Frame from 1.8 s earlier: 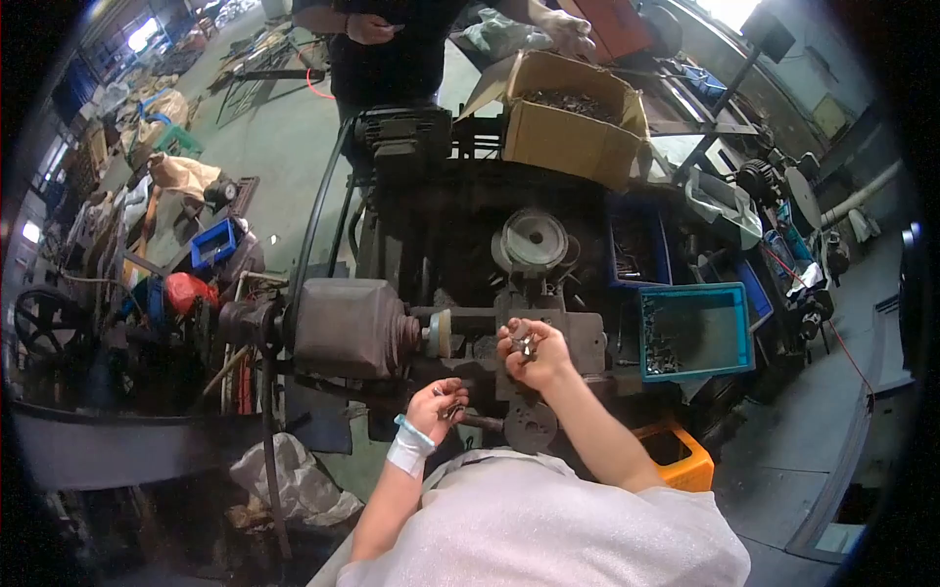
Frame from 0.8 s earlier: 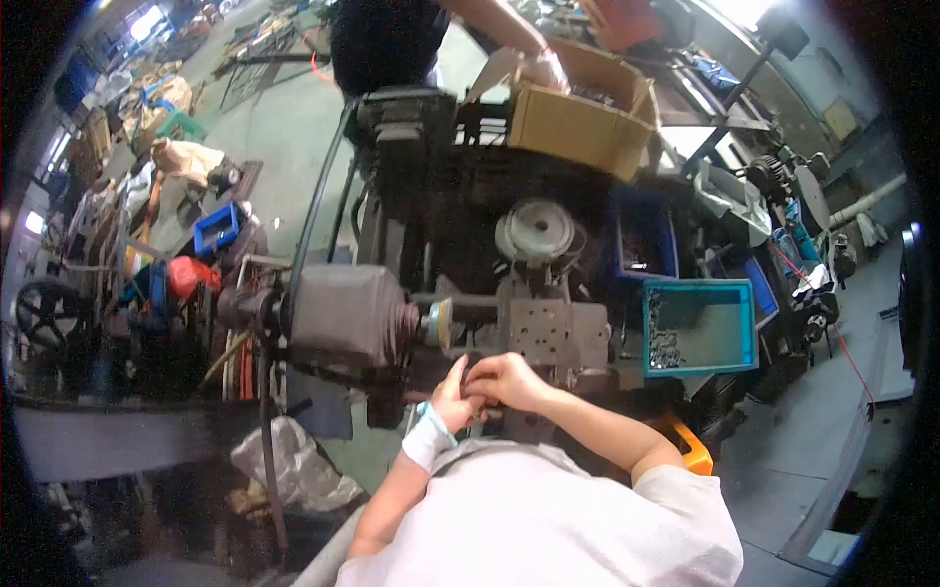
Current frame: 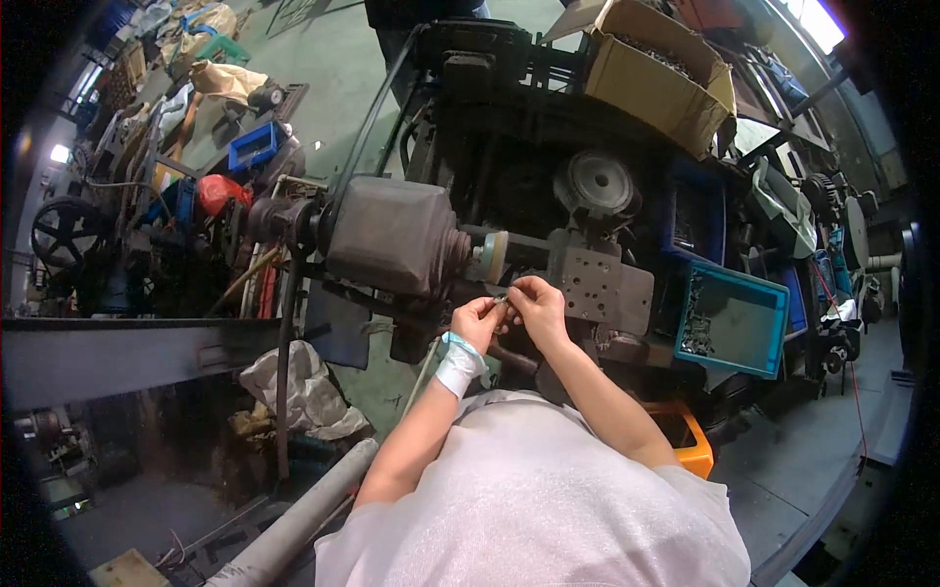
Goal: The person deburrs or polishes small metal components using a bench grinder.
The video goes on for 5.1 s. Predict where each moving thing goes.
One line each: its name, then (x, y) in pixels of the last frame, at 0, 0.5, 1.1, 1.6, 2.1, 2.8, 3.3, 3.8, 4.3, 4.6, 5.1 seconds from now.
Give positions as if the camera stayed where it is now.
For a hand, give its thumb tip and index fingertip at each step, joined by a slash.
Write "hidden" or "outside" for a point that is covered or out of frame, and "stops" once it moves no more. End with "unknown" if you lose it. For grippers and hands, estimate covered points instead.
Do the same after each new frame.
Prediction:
small shiny metal part: hidden hidden hidden hidden hidden hidden hidden hidden (501, 322) (500, 310) (500, 288)
left hand: (504, 304)/(509, 310) (501, 289)/(505, 297) (500, 286)/(505, 293) (499, 296)/(506, 304) (501, 288)/(503, 297) (505, 293)/(508, 306) (466, 297)/(503, 304) (476, 302)/(503, 302) (503, 328)/(503, 320) (502, 316)/(501, 313) (502, 288)/(506, 295)
right hand: (512, 290)/(511, 289) (507, 274)/(506, 275) (510, 272)/(508, 272) (513, 284)/(510, 280) (509, 275)/(506, 276) (516, 280)/(514, 280) (503, 326)/(504, 315) (505, 343)/(501, 326) (512, 324)/(512, 311) (509, 305)/(511, 301) (508, 275)/(508, 274)

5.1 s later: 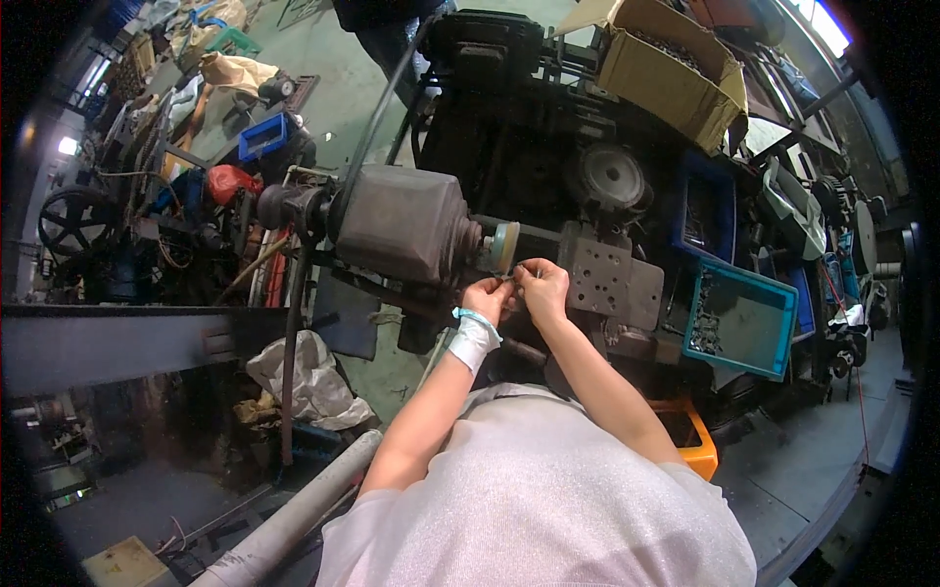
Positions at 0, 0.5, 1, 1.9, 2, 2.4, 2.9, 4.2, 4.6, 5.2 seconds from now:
left hand: (512, 279)/(515, 286) (509, 273)/(511, 285) (507, 289)/(512, 298) (507, 277)/(509, 283) (508, 278)/(509, 283) (509, 278)/(511, 284) (486, 297)/(492, 285) (508, 279)/(512, 284) (509, 280)/(510, 286) (511, 288)/(515, 292)
right hand: (518, 266)/(518, 265) (517, 263)/(515, 262) (523, 281)/(519, 278) (516, 263)/(514, 263) (518, 262)/(516, 263) (520, 265)/(518, 267) (500, 324)/(502, 310) (516, 266)/(515, 265) (519, 267)/(517, 265) (522, 279)/(520, 275)

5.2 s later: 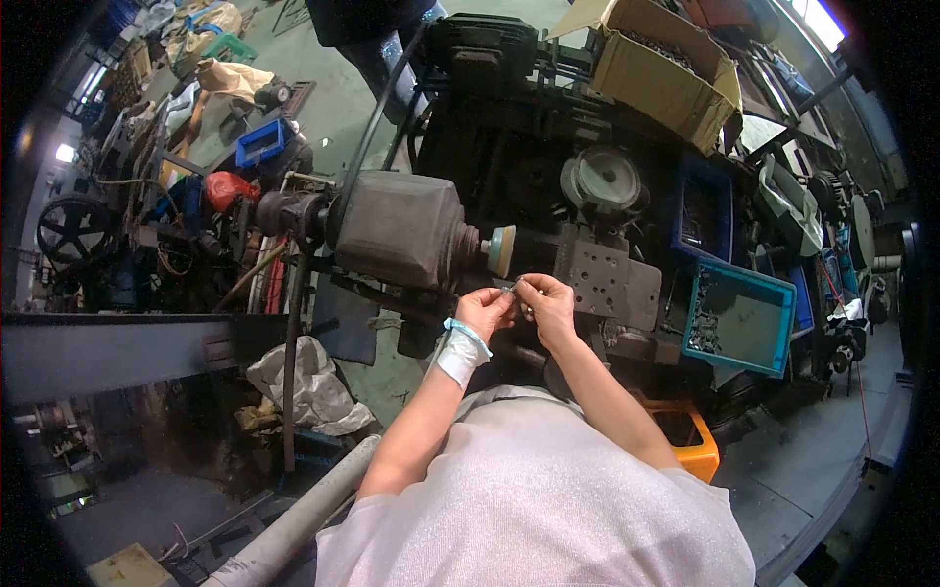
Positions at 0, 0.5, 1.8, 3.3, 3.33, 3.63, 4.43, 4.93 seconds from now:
left hand: (509, 292)/(514, 295) (507, 282)/(511, 290) (485, 325)/(491, 330) (486, 340)/(491, 345) (485, 340)/(489, 346) (518, 368)/(523, 372) unknown
right hand: (520, 283)/(519, 279) (516, 271)/(514, 271) (633, 223)/(617, 224) (725, 363)/(722, 361) (723, 357)/(721, 356) (710, 346)/(716, 342) (701, 295)/(704, 270) (696, 287)/(701, 271)

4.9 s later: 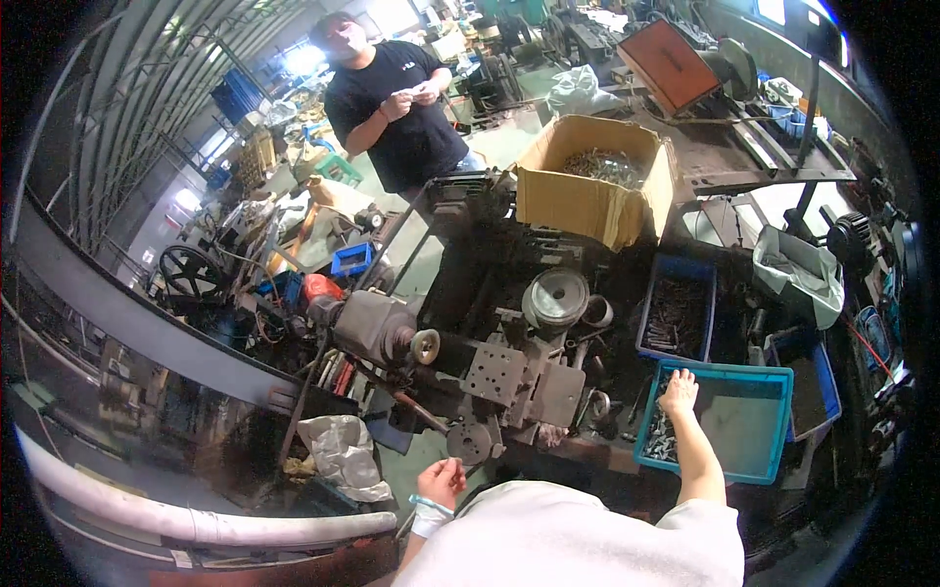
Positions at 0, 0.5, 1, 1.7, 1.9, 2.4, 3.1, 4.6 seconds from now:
right hand: (670, 394)/(677, 377) (666, 406)/(676, 390) (658, 410)/(663, 397) (654, 418)/(664, 399) (655, 418)/(662, 401) (649, 441)/(657, 416) stops

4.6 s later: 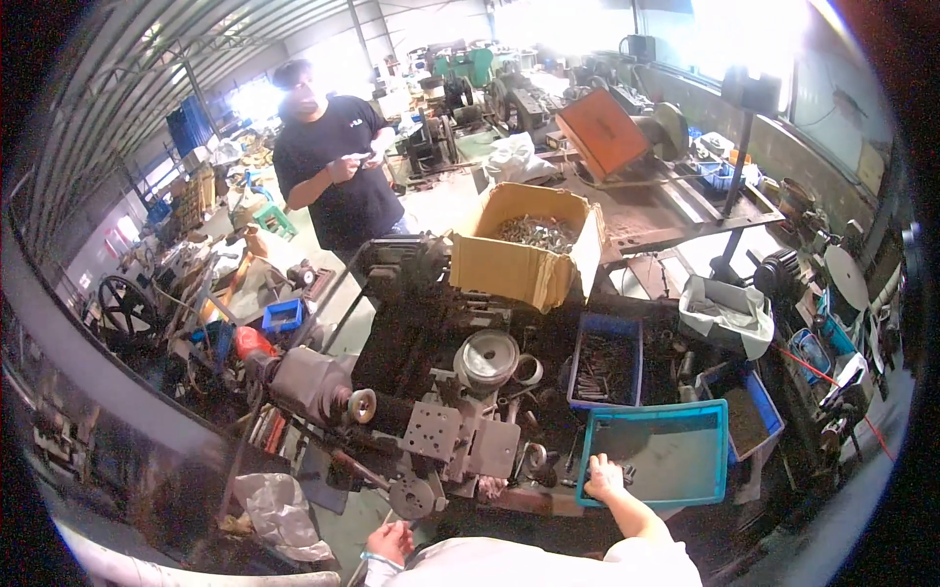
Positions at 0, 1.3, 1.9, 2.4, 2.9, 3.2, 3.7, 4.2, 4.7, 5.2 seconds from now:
handful of small metal parts: (598, 475) (611, 464) (620, 467) (620, 470) (620, 464) (630, 460) (510, 483) (469, 507) (410, 508) (365, 505)
left hand: (398, 522)/(404, 525) (404, 521)/(410, 524) (406, 520)/(413, 523) (408, 513)/(415, 516) (430, 496)/(436, 500) (440, 484)/(449, 489) (505, 454)/(528, 462) (462, 471)/(478, 479) (413, 483)/(430, 480) (370, 480)/(381, 487)
right hand: (592, 480)/(596, 463) (607, 456)/(608, 453) (628, 448)/(625, 448) (626, 449)/(625, 447) (613, 451)/(615, 451) (639, 439)/(631, 446) (506, 476)/(509, 466) (454, 503)/(449, 490) (457, 461)/(435, 465) (388, 470)/(380, 471)

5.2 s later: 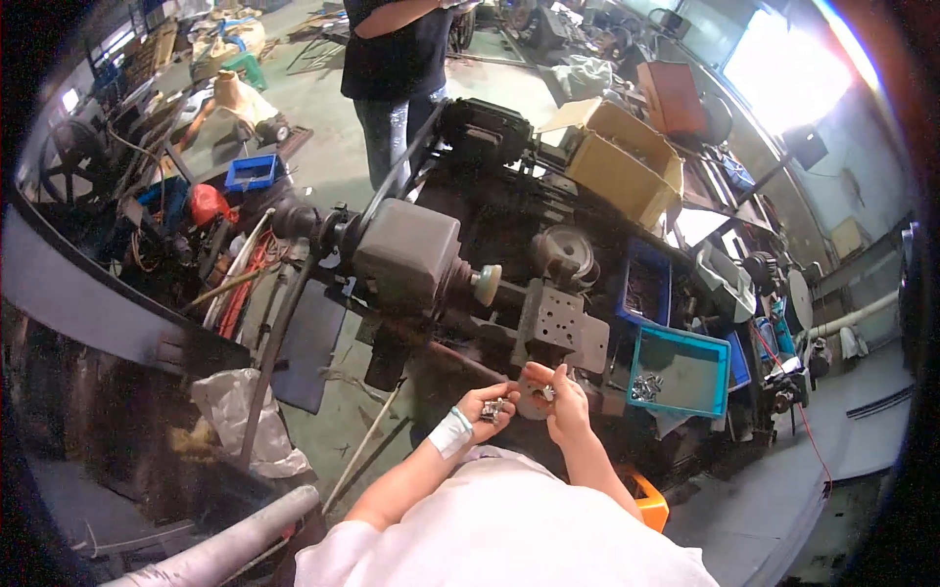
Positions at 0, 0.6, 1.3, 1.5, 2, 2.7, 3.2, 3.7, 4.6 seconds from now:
handful of small metal parts: (495, 409) (507, 404) (510, 400) (510, 396) (498, 393) (491, 382) (486, 362) (488, 346) (489, 343)
small shiny metal part: hidden hidden hidden (527, 368) (515, 363) (504, 355) (493, 336) (488, 321) (490, 320)
left hand: (504, 377)/(519, 385) (513, 377)/(524, 379) (523, 374)/(528, 372) (528, 372)/(529, 369) (515, 366)/(515, 371) (505, 356)/(507, 360) (494, 338)/(495, 343) (490, 321)/(492, 329) (491, 320)/(492, 325)
right hand: (564, 364)/(533, 366) (550, 344)/(518, 355) (544, 340)/(514, 349) (536, 339)/(506, 351) (520, 351)/(515, 351) (516, 346)/(513, 346) (503, 327)/(500, 329) (498, 313)/(495, 314) (500, 312)/(497, 311)

